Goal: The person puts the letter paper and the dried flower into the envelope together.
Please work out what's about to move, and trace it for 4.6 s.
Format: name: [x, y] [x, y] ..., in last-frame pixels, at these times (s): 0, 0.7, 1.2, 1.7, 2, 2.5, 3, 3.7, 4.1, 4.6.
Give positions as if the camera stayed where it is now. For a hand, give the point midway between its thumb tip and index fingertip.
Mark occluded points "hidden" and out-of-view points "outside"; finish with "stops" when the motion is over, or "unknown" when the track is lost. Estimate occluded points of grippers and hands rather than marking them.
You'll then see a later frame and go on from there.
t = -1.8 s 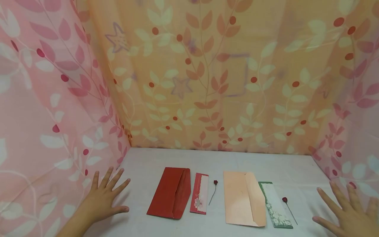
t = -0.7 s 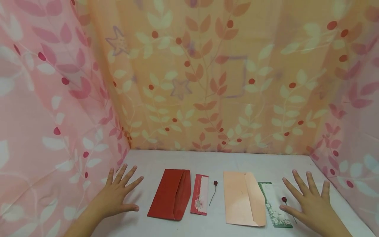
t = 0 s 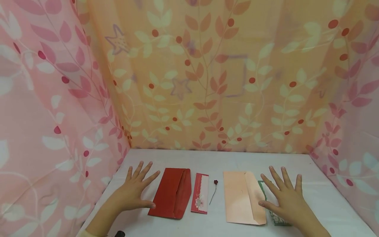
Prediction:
left hand: [156, 191] [173, 194] [180, 194] [181, 195] [180, 195] [180, 197] [179, 197] [175, 200] stops

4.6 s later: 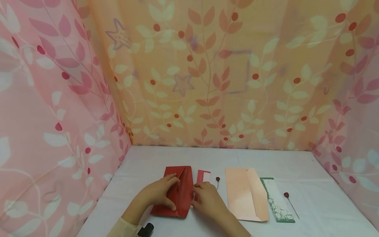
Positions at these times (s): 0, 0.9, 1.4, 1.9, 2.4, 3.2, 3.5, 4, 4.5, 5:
red-bordered letter paper: [202, 190] [202, 190] [205, 189] [203, 188] [204, 191] [204, 183] [199, 186] [197, 188] [191, 192] [189, 191]
right hand: [191, 197] [205, 198] [207, 198] [207, 195] [209, 192] [209, 184] [205, 184] [202, 184] [196, 187] [193, 188]

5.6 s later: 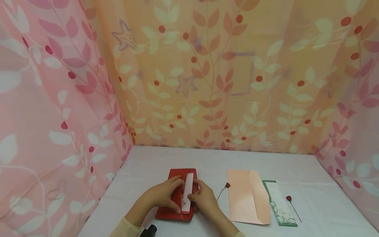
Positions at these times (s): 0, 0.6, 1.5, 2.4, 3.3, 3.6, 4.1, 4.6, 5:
right hand: [189, 190] [184, 190] [181, 191] [191, 193] [211, 192] [216, 191] [220, 193] [218, 193] [219, 197]

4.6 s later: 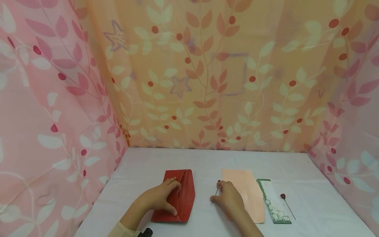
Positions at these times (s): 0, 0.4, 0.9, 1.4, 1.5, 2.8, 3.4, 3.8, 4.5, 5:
dried red rose: [216, 192] [216, 191] [215, 192] [213, 191] [212, 192] [207, 186] [201, 187] [196, 188] [186, 186] [180, 188]
right hand: [214, 194] [215, 197] [213, 196] [211, 193] [211, 192] [205, 186] [199, 187] [192, 187] [183, 191] [179, 192]

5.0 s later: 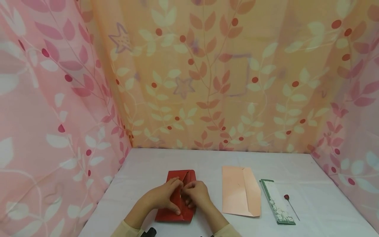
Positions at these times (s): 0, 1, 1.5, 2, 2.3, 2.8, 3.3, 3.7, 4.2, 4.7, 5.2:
left hand: [181, 202] [181, 202] [181, 200] [182, 201] [182, 202] [183, 202] [184, 203] [185, 204] [185, 200] [189, 196] [213, 203]
right hand: [182, 192] [178, 194] [178, 195] [182, 195] [187, 194] [189, 194] [197, 193] [208, 192] [220, 193] [236, 195] [248, 195]

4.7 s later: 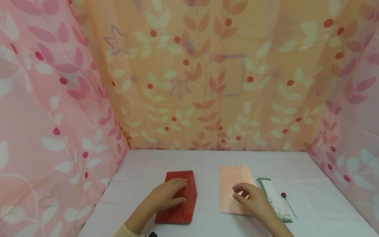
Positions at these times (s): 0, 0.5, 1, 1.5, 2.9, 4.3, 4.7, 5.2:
left hand: [187, 196] [210, 202] [229, 200] [240, 194] [241, 199] [237, 197] stops
right hand: [233, 194] [244, 194] [250, 195] [252, 197] [252, 204] [267, 196] [277, 199] [277, 205]

